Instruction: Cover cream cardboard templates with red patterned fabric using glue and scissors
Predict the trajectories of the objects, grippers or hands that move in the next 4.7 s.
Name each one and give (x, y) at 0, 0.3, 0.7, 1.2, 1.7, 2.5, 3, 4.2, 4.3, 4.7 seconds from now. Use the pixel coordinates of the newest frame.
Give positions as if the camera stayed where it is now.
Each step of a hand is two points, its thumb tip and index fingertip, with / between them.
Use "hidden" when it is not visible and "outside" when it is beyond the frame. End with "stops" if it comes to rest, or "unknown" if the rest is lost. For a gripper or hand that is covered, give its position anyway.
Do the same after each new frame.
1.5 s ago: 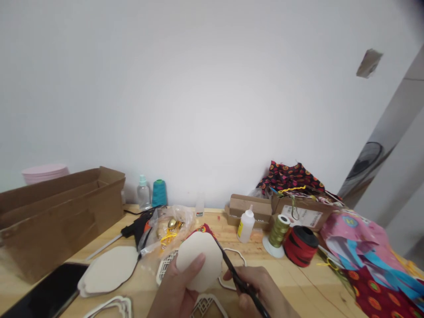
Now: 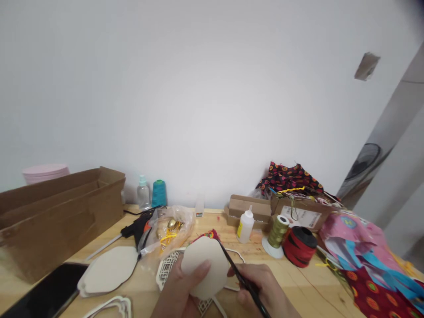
cream cardboard template covered with red patterned fabric: (205, 266) (203, 266) (206, 270) (206, 271) (204, 272) (203, 274) (201, 276) (198, 279) stops
black scissors: (243, 281) (244, 283) (247, 283) (248, 282) (249, 283) (250, 284) (252, 285) (254, 292) stops
left hand: (212, 258)/(202, 236) (213, 257)/(200, 236) (214, 262)/(208, 247) (214, 264)/(209, 248) (212, 263)/(208, 247) (212, 268)/(209, 252) (212, 271)/(211, 252) (209, 276)/(207, 256) stops
right hand: (233, 295)/(228, 285) (238, 305)/(230, 279) (246, 294)/(232, 278) (244, 291)/(231, 280) (239, 288)/(233, 287) (242, 294)/(234, 287) (245, 307)/(237, 285) (245, 305)/(239, 296) (245, 308)/(239, 298) (246, 315)/(237, 295)

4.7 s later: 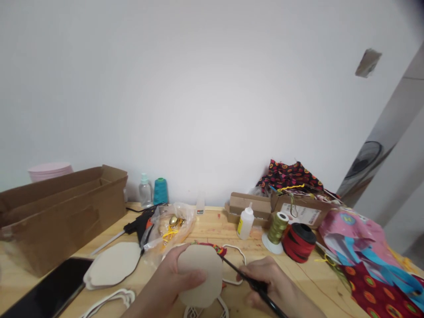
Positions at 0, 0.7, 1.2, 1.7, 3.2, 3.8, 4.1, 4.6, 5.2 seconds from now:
cream cardboard template covered with red patterned fabric: (200, 275) (201, 277) (200, 276) (200, 274) (197, 271) (202, 272) (206, 275) (210, 277) (211, 277)
black scissors: (254, 284) (254, 283) (252, 283) (248, 283) (246, 279) (245, 285) (246, 284) stops
left hand: (209, 272)/(210, 252) (209, 275)/(209, 252) (208, 275)/(207, 251) (207, 272)/(204, 248) (206, 269)/(206, 247) (212, 269)/(208, 248) (216, 272)/(211, 247) (220, 273)/(213, 249) (219, 274)/(213, 252)
right hand: (246, 306)/(237, 288) (246, 308)/(239, 287) (248, 315)/(239, 277) (248, 306)/(236, 276) (249, 311)/(239, 272) (247, 297)/(232, 280) unknown

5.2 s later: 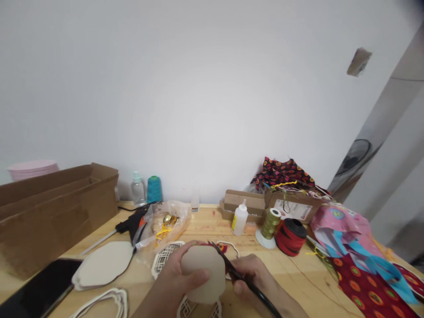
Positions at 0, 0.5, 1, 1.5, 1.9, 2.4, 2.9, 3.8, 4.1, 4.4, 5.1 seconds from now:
cream cardboard template covered with red patterned fabric: (203, 274) (202, 274) (200, 272) (201, 273) (200, 276) (198, 273) (194, 260) (200, 264) (201, 263) (196, 260) (174, 256)
black scissors: (240, 277) (241, 278) (240, 276) (238, 275) (241, 276) (246, 274) (242, 272) (239, 275) (238, 272) (241, 262) (236, 253)
left hand: (211, 270)/(206, 249) (210, 270)/(206, 247) (210, 268)/(206, 246) (210, 271)/(206, 247) (209, 274)/(206, 250) (205, 276)/(204, 254) (203, 252)/(201, 242) (206, 253)/(202, 242) (206, 252)/(202, 241) (204, 250)/(199, 240) (187, 250)/(197, 238)
right hand: (236, 287)/(224, 294) (232, 290)/(221, 284) unknown

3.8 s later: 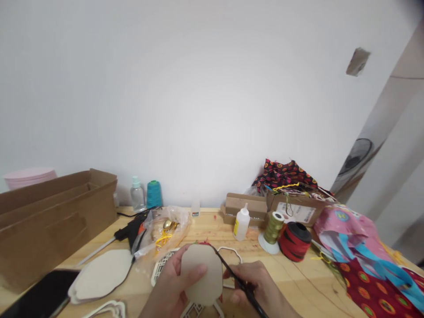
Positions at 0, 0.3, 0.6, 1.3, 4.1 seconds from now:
cream cardboard template covered with red patterned fabric: (201, 274) (202, 272) (197, 269) (174, 266) (192, 268)
black scissors: (242, 284) (241, 282) (244, 271) (239, 260) (236, 270)
left hand: (207, 262)/(203, 249) (207, 260)/(203, 248) (205, 259)/(200, 247) (187, 258)/(198, 246) (201, 250)/(184, 225)
right hand: (230, 297)/(224, 282) (227, 294)/(225, 283) (245, 281)/(230, 265) (245, 265)/(230, 256) (232, 274)/(222, 272)

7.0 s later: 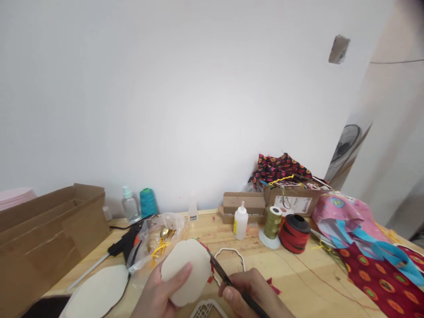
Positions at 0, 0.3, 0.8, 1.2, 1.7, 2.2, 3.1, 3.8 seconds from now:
cream cardboard template covered with red patterned fabric: (186, 272) (191, 275) (195, 276) (194, 279) (193, 280) (191, 278) (200, 282) (200, 285)
black scissors: (232, 285) (234, 285) (236, 285) (240, 285) (240, 285) (236, 283) (240, 287) (241, 286)
left hand: (194, 258)/(187, 238) (200, 263)/(193, 239) (204, 265)/(191, 241) (202, 265)/(190, 243) (199, 267)/(191, 242) (198, 265)/(188, 240) (206, 271)/(203, 256) (208, 275)/(204, 258)
right hand: (228, 292)/(226, 288) (230, 287)/(226, 289) (222, 292)/(227, 302) (224, 300)/(229, 304) (227, 298)/(237, 303) (232, 313)/(228, 277) (234, 299)/(228, 280) (228, 306)/(229, 295)

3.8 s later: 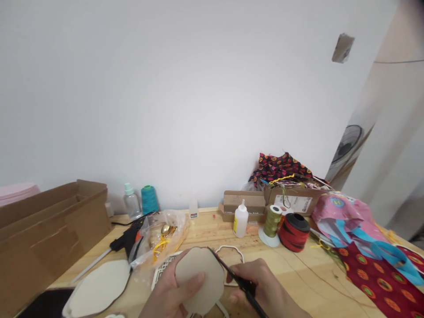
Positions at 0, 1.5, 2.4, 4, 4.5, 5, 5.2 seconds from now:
cream cardboard template covered with red patterned fabric: (200, 280) (202, 291) (204, 293) (161, 298) (191, 307) (187, 293) (194, 286)
black scissors: (240, 282) (244, 288) (237, 286) (237, 270) (239, 286) stops
left hand: (208, 270)/(205, 254) (210, 284)/(204, 261) (213, 287)/(208, 264) (183, 271)/(203, 254) (203, 267)/(207, 268) (214, 269)/(197, 304) (209, 264)/(217, 286)
right hand: (228, 301)/(228, 290) (235, 307)/(232, 303) (240, 300)/(229, 294) (238, 295)/(234, 273) (211, 316)/(210, 257) (206, 253)/(195, 276) (206, 264)/(204, 271)

